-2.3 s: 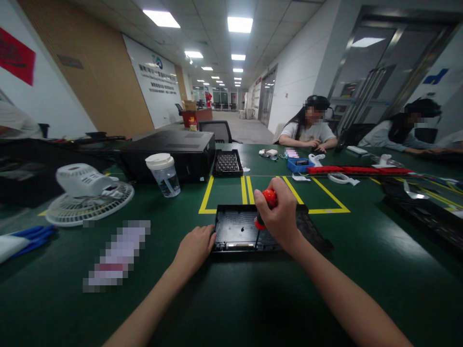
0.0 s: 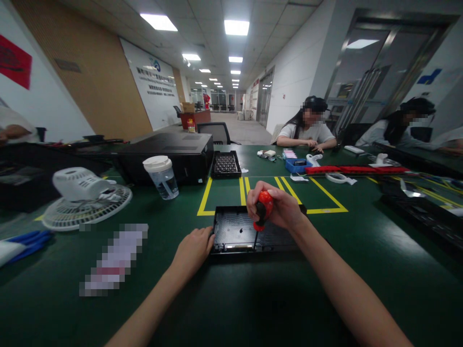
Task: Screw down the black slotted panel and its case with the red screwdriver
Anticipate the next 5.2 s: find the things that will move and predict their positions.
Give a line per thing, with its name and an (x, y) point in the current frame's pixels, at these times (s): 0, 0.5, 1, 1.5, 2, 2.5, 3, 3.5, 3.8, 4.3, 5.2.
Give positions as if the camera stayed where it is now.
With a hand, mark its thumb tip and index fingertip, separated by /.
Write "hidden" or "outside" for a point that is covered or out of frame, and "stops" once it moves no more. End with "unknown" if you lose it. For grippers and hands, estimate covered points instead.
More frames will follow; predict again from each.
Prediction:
right hand: (269, 192)/(259, 201) (270, 191)/(261, 198) (271, 192)/(263, 195) (270, 192)/(266, 193) (269, 195)/(270, 196) (265, 197)/(272, 199) (262, 203)/(272, 201) (261, 202)/(260, 204) (260, 203)/(265, 205) (258, 201)/(272, 203) (256, 196)/(275, 200)

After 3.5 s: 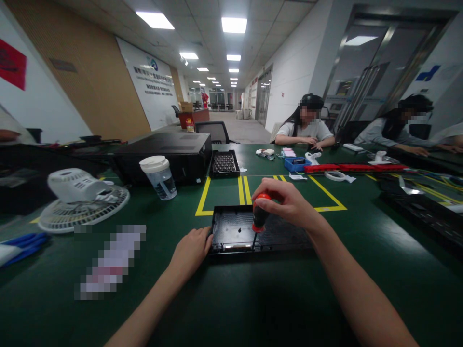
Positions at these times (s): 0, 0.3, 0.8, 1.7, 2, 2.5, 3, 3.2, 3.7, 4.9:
right hand: (257, 202)/(257, 204) (256, 202)/(261, 205) (254, 201)/(268, 203) (252, 196)/(272, 200) (251, 195)/(272, 199) (250, 191)/(272, 200) (258, 190)/(268, 199) (257, 190)/(257, 197) (254, 204)/(253, 208) (266, 190)/(260, 203)

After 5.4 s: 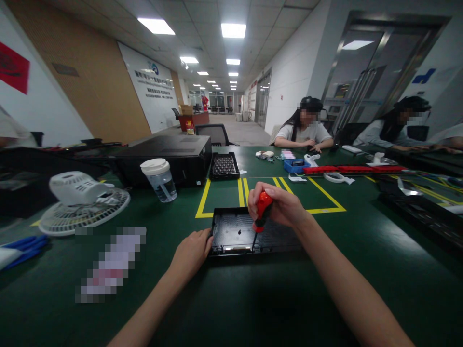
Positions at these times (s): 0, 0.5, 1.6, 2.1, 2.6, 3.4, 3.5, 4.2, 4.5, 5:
right hand: (267, 190)/(259, 202) (268, 190)/(259, 200) (271, 197)/(264, 199) (268, 201)/(265, 201) (264, 201)/(266, 201) (259, 198)/(272, 199) (259, 198)/(272, 199) (254, 193)/(270, 198) (254, 190)/(271, 197) (258, 187)/(275, 198)

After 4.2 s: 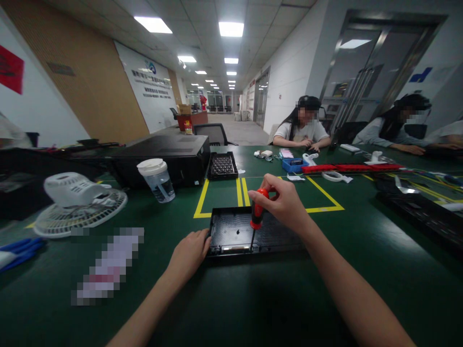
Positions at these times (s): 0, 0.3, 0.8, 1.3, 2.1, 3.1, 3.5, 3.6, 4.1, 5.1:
right hand: (251, 193)/(266, 198) (251, 189)/(267, 197) (255, 187)/(272, 198) (253, 190)/(267, 195) (250, 199)/(234, 185) (258, 187)/(250, 206) (260, 189)/(251, 204) (261, 190)/(251, 204) (264, 189)/(253, 202) (263, 195)/(256, 200)

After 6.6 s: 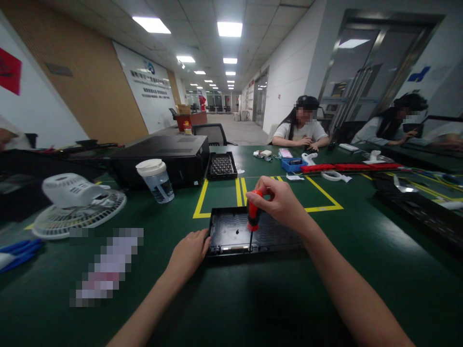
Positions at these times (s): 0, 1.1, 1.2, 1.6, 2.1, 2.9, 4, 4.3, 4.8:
right hand: (247, 194)/(260, 200) (250, 188)/(267, 198) (250, 187)/(267, 198) (252, 187)/(267, 198) (249, 190)/(265, 200) (243, 191)/(233, 193) (259, 191)/(252, 205) (258, 191)/(250, 204) (260, 190)/(252, 199)

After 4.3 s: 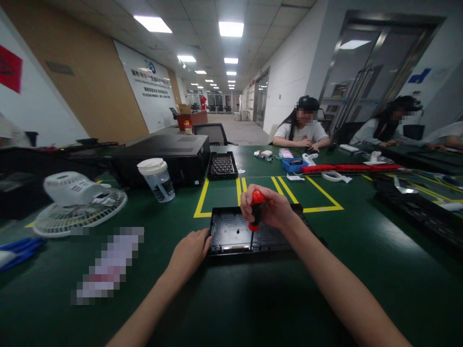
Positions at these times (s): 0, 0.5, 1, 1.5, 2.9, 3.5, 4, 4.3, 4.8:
right hand: (261, 191)/(252, 203) (262, 189)/(255, 198) (264, 192)/(256, 196) (262, 192)/(260, 193) (256, 193)/(267, 195) (253, 193)/(266, 197) (251, 191)/(264, 197) stops

